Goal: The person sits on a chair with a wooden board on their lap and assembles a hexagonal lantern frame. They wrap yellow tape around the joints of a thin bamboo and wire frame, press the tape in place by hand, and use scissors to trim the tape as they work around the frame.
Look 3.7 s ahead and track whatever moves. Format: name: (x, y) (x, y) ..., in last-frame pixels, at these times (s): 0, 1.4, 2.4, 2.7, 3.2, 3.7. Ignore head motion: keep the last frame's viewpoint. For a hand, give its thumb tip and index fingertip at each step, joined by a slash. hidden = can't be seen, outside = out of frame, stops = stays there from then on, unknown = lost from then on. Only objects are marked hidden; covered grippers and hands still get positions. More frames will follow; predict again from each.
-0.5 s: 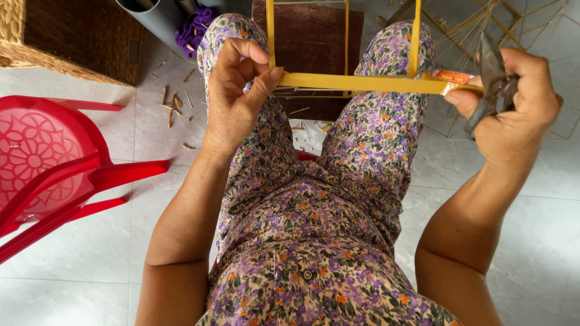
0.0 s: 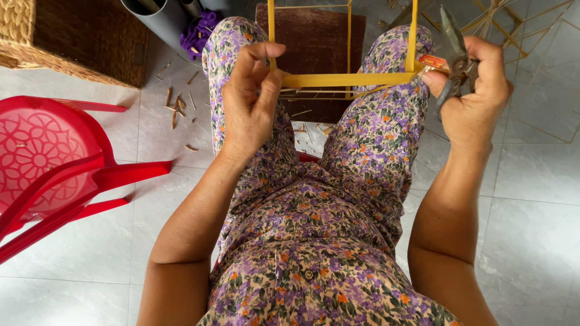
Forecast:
yellow-taped bamboo lantern frame: (343, 43) (333, 33) (325, 33) (319, 37) (318, 41) (317, 42)
roll of yellow tape: (433, 65) (404, 57) (425, 86) (422, 78) (426, 101) (458, 68)
metal scissors: (457, 65) (420, 77) (455, 104) (457, 150) (383, 159) (393, 144)
left hand: (277, 70)/(277, 50) (387, 95)/(375, 91) (401, 89)/(422, 75) (394, 89)/(406, 69) (396, 95)/(406, 87) (428, 65)/(432, 62)
right hand: (425, 74)/(461, 51) (395, 78)/(422, 65) (409, 106)/(457, 87) (415, 171)/(432, 135) (368, 168)/(362, 146) (374, 144)/(369, 134)

